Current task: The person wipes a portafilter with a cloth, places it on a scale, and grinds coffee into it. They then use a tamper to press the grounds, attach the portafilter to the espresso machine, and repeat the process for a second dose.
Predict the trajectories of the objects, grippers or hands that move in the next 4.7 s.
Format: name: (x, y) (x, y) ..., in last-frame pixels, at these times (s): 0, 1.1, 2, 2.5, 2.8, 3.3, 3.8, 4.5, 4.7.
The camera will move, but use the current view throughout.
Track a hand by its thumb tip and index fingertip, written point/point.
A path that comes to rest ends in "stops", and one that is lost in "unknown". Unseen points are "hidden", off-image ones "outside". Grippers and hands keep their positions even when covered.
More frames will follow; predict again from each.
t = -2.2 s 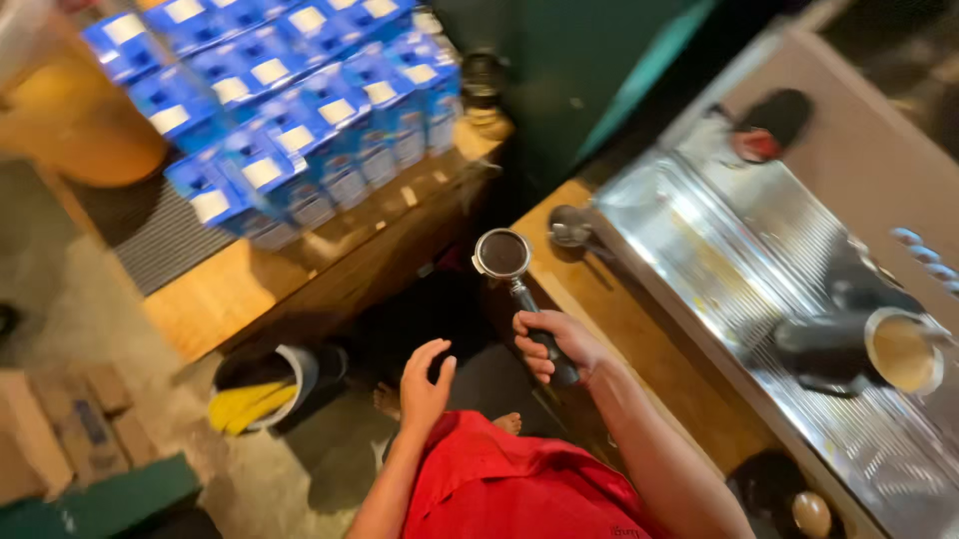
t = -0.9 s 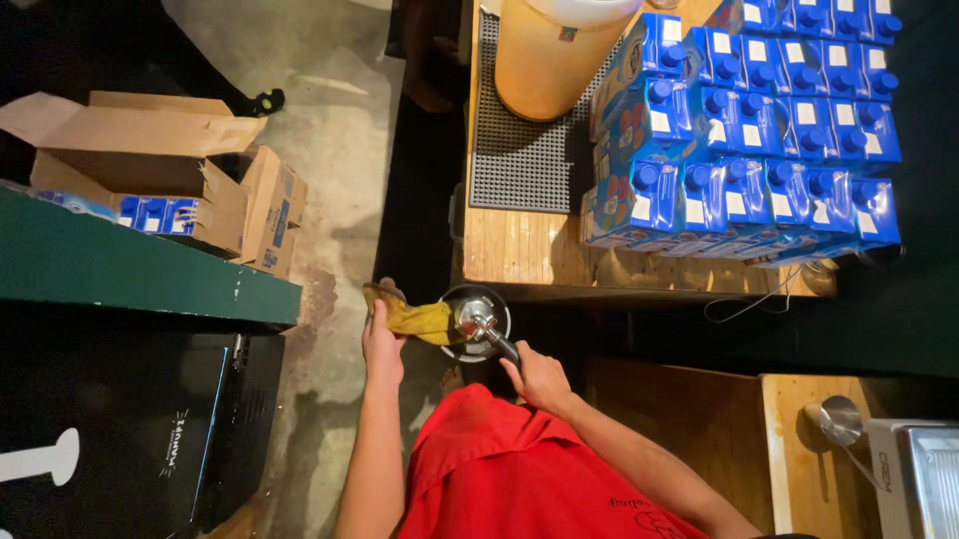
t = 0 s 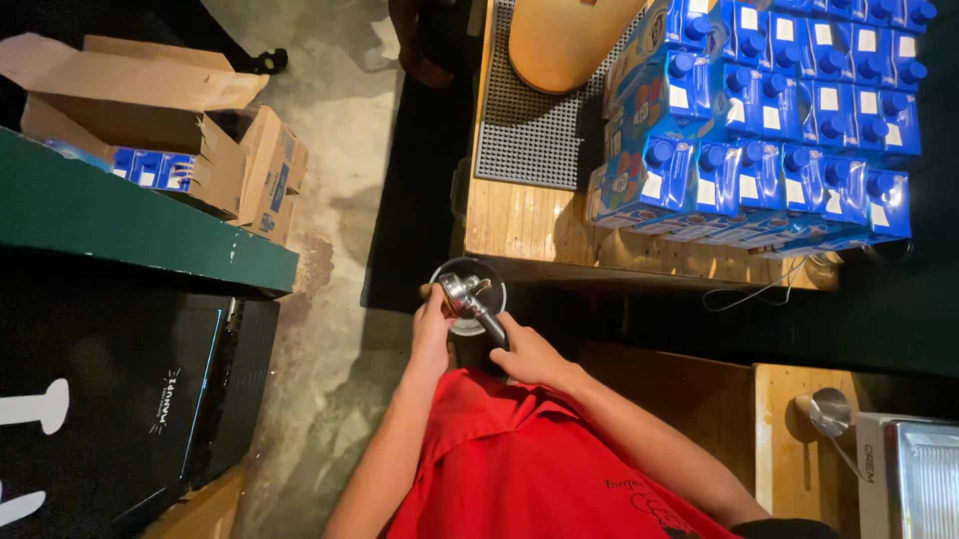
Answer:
steel portafilter with black handle (first): (477, 307) (479, 313) (480, 305) (470, 310) (488, 317) (506, 316) (496, 321) (487, 321) (501, 333)
yellow cloth: (432, 296) (445, 298) (457, 331) (439, 306) (467, 315) (466, 310) (471, 304) (441, 306) (441, 306)
left hand: (446, 288)/(458, 294) (454, 312)/(469, 312) (458, 300)/(466, 314) (438, 310)/(462, 314) (467, 303)/(470, 319) (472, 338)/(492, 312) (480, 341)/(480, 292) (397, 322)/(387, 320) (416, 316)/(423, 309)
right hand: (497, 356)/(494, 338) (500, 373)/(483, 348) (498, 340)/(488, 328) (493, 354)/(481, 343) (503, 342)/(492, 344) (519, 336)/(514, 342) (503, 335)/(494, 342) (496, 352)/(498, 322) (495, 370)/(499, 352)

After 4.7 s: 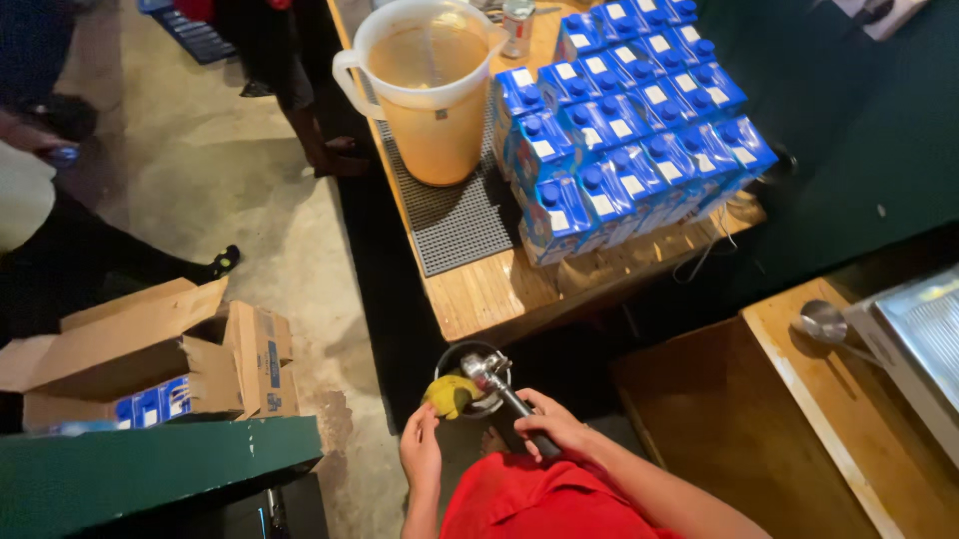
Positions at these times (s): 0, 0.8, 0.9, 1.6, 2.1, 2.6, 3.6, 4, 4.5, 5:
steel portafilter with black handle (first): (503, 391) outside outside outside outside outside stops
left hand: (427, 414)/(431, 406) outside outside outside outside outside outside outside outside outside
right hand: (515, 426)/(512, 408) outside outside outside outside outside outside outside outside outside

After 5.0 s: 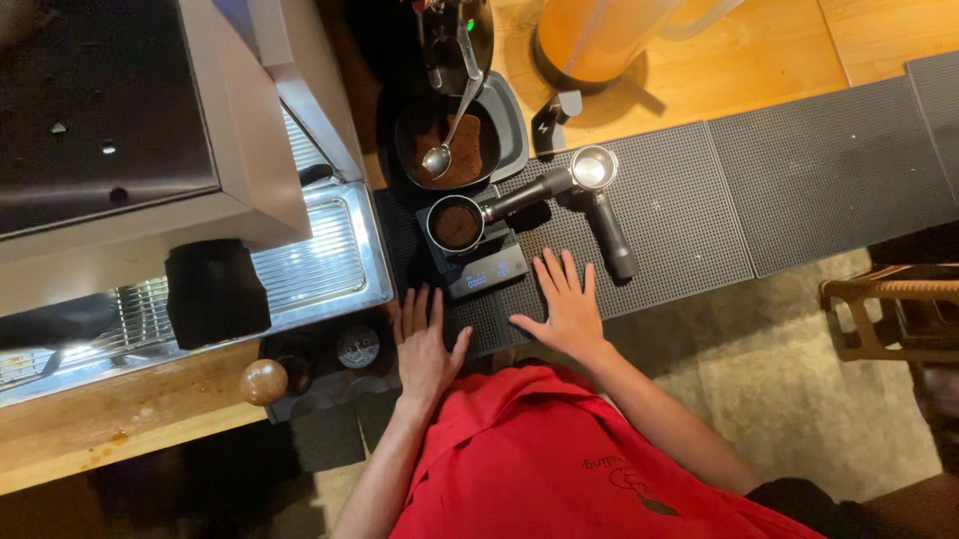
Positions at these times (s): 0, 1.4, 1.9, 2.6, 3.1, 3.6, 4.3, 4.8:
steel portafilter with black handle (second): (496, 208) (496, 208) (496, 208) (496, 208) (496, 208) (496, 208) (510, 226) (490, 347)
metal spoon: (451, 135) (445, 137) (453, 141) (493, 133) (497, 133) (470, 146) stops
black dosing ring with silver rim: (456, 223) (456, 223) (456, 223) (456, 223) (456, 223) (456, 223) (465, 223) (469, 309)
left hand: (469, 328)/(440, 292) (460, 325)/(437, 295) (458, 323)/(436, 293) (459, 323)/(437, 293) (464, 323)/(440, 292) (465, 323)/(439, 293) (465, 327)/(439, 293) (465, 373)/(453, 335)
right hand: (510, 315)/(537, 257) (452, 81)/(463, 83) (468, 94)/(470, 110) (535, 89)/(521, 97) (529, 96)/(524, 95) (501, 138)/(524, 75) (526, 205)/(549, 243) (495, 371)/(503, 401)

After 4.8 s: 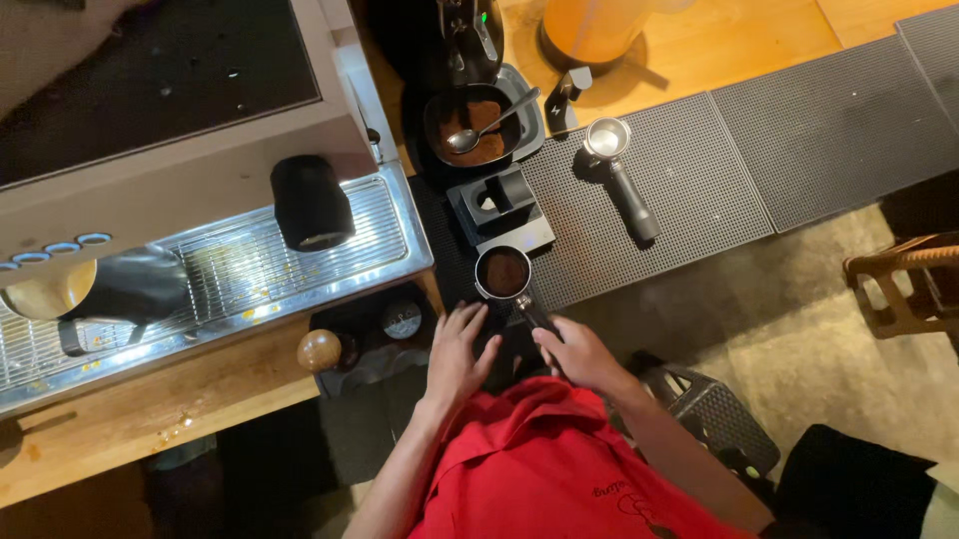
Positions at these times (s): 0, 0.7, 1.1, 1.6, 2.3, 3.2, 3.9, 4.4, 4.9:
steel portafilter with black handle (second): (526, 305) (436, 404) (420, 414) (430, 412) (428, 403) (429, 409) (427, 406) (411, 419) (420, 400)
black dosing ring with silver rim: (503, 273) (416, 369) (399, 378) (410, 377) (461, 319) stops
round black coffee distributor: (402, 319) (402, 319) (402, 319) (402, 319) (404, 305) (413, 365) (412, 364) (396, 329) (396, 329)
left hand: (502, 340)/(488, 307) (414, 400)/(378, 368) (417, 405)/(383, 346) (430, 400)/(407, 337) (418, 338)/(419, 295) (433, 388)/(398, 364) (419, 387)/(421, 341) (418, 418)/(383, 385) (430, 413)/(450, 424)
right hand: (532, 331)/(542, 360) (445, 427)/(454, 450) (422, 426)/(426, 451) (438, 420)/(447, 454) (433, 421)/(439, 448) (431, 424)/(442, 455) (429, 424)/(441, 455) (417, 441)/(420, 445) (312, 375)/(304, 362)

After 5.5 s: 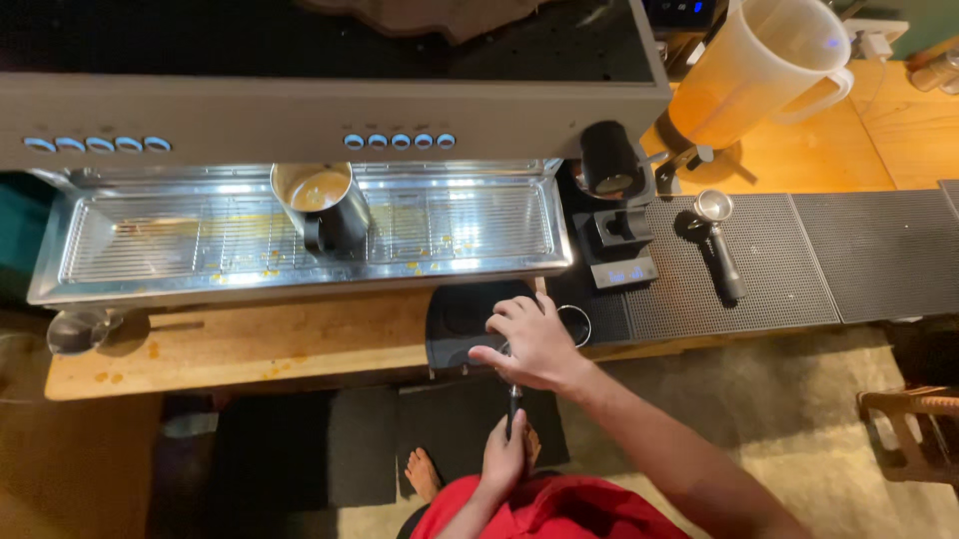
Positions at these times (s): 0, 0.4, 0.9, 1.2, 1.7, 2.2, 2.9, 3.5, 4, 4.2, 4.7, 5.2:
steel portafilter with black handle (second): (514, 395) (512, 403) (514, 396) (518, 392) (539, 387) (357, 424) (228, 271) (143, 210) (159, 210) (148, 206) (146, 222) (147, 233)
tamper with wooden knob: (512, 349) (516, 353) (521, 358) (454, 318) (450, 329) stops
left hand: (519, 412)/(523, 437) (518, 411)/(524, 434) (519, 413)/(527, 434) (525, 407)/(533, 415) (548, 395)/(551, 401) outside/(277, 516) (92, 326)/(76, 292) (25, 139)/(9, 81) outside outside (4, 118)/outside outside
right hand: (473, 353)/(493, 337) (457, 363)/(477, 322) (516, 389)/(531, 352) (447, 341)/(455, 310) (555, 395)/(559, 414) (379, 438)/(394, 448) (208, 325)/(209, 295) (117, 222)/(155, 210) (126, 213)/(156, 207) (114, 204)/(142, 201) (80, 238)/(146, 216) (307, 237)/(367, 210)

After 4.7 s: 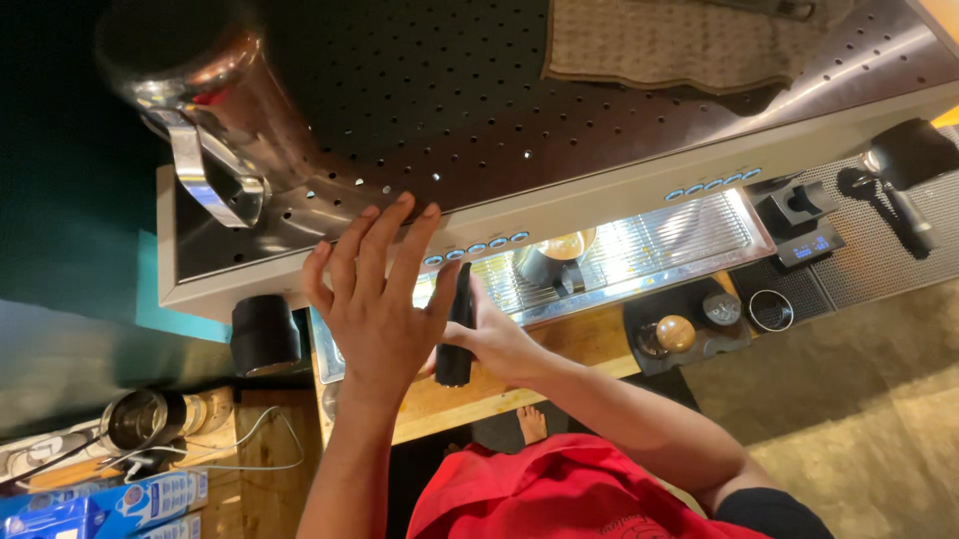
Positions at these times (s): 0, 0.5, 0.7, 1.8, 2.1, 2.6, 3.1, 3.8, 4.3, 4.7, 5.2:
steel portafilter with black handle (first): (896, 199) (896, 199) (896, 199) (896, 199) (896, 199) (896, 199) (895, 198) (860, 183) (806, 201) (814, 196) (814, 196)
black dosing ring with silver rim: (770, 310) (770, 310) (770, 310) (770, 310) (770, 310) (770, 310) (770, 310) (763, 315) (797, 255) (776, 209) (764, 214)
left hand: (447, 246)/(433, 212) (408, 285)/(429, 219) (393, 295)/(429, 215) (643, 441)/(659, 424) (721, 448)/(732, 435) (872, 370)/(872, 363) (871, 307)/(874, 294) (822, 288)/(811, 267) (843, 259)/(821, 219) (831, 218)/(793, 167) (790, 287)/(749, 252)
right hand: (430, 326)/(441, 293) (576, 282)/(599, 244) (545, 289)/(574, 250) (731, 439)/(719, 423) (842, 508)/(837, 494) (932, 436)/(920, 427) (927, 249)/(936, 234) (895, 185)/(876, 173) (838, 195)/(826, 186) (841, 268)/(831, 236) (845, 234)/(827, 211)

